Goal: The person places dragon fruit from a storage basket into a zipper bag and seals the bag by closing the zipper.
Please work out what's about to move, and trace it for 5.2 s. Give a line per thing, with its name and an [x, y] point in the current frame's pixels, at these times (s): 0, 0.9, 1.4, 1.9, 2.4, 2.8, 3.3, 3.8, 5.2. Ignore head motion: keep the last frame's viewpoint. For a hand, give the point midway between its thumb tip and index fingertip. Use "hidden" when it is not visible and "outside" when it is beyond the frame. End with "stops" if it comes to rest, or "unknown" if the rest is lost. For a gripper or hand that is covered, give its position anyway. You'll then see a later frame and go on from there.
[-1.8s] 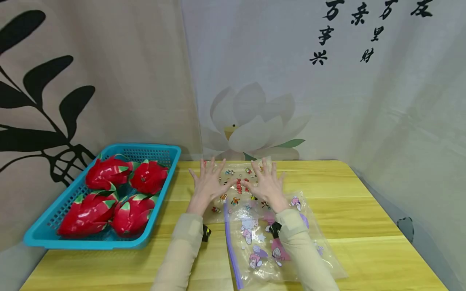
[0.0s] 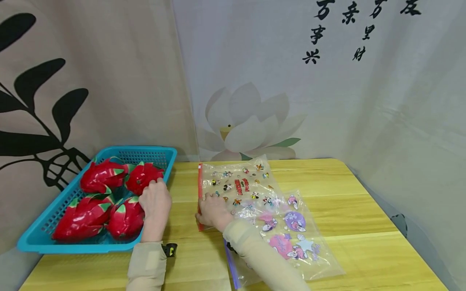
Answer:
clear printed bag with red zipper: [237, 191] [239, 187] [241, 185] [243, 186] [242, 183] [238, 185] [232, 185] [228, 185] [236, 185]
left hand: [159, 188] [159, 187] [159, 188] [160, 185] [196, 190] [199, 191] [198, 188] [201, 197] [217, 208]
right hand: [195, 209] [201, 207] [207, 193] [217, 186] [223, 181] [229, 184] [241, 195] [246, 171] [259, 161]

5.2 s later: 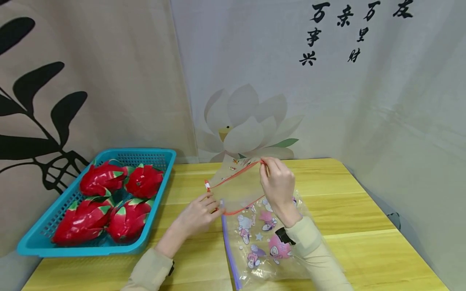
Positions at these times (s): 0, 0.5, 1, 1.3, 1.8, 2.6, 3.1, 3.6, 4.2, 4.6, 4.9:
clear printed bag with red zipper: [236, 185] [233, 187] [238, 186] [235, 186] [231, 187] [233, 188] [227, 185] stops
left hand: [217, 209] [216, 205] [219, 216] [217, 211] [216, 209] [216, 210] [209, 203] [210, 207] [210, 210] [209, 207] [187, 178]
right hand: [258, 161] [256, 163] [261, 157] [256, 160] [250, 169] [245, 164] [246, 168] [246, 164] stops

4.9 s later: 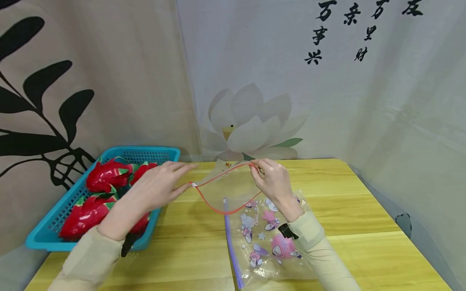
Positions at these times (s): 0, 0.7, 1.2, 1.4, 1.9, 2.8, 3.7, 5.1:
red dragon fruit: [145, 173] [150, 179] [150, 179] [150, 179] [152, 173] [161, 174] [182, 195] [220, 199]
left hand: [190, 176] [158, 172] [157, 177] [157, 176] [157, 172] [158, 176] [180, 202] [217, 213]

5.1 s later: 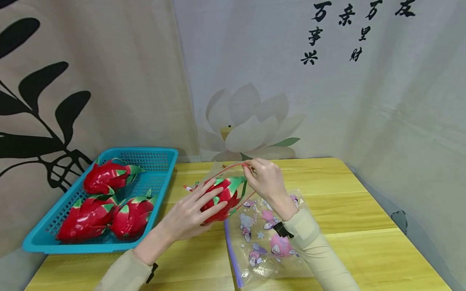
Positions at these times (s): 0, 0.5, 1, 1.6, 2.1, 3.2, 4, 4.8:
red dragon fruit: [218, 199] [222, 194] [226, 199] [230, 202] [226, 200] [223, 202] [226, 201] [230, 200]
left hand: [216, 213] [222, 208] [229, 210] [230, 215] [225, 210] [221, 211] [217, 212] [224, 210]

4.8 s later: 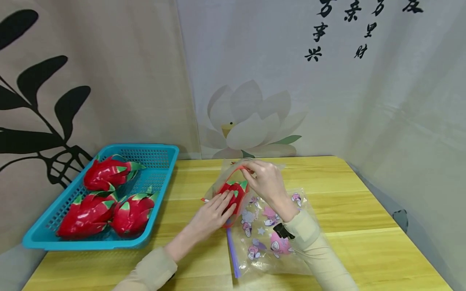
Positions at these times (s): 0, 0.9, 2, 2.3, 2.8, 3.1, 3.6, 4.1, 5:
red dragon fruit: [231, 198] [233, 195] [236, 186] [236, 184] [237, 180] [238, 179] stops
left hand: [225, 208] [226, 205] [233, 195] [234, 193] [239, 185] [237, 185] [239, 183] [234, 179] [239, 187]
right hand: [237, 167] [238, 168] [236, 168] [237, 164] [239, 163] [240, 163] [243, 159] stops

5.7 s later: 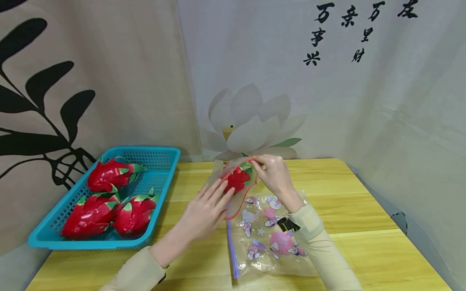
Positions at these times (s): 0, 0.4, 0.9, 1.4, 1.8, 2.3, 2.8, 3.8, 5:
red dragon fruit: [111, 176] [111, 176] [111, 176] [111, 176] [113, 175] [112, 175] [112, 173] [132, 154] [180, 185]
left hand: [227, 200] [180, 179] [134, 167] [127, 174] [127, 176] [124, 178] [123, 176] [140, 163] [189, 195]

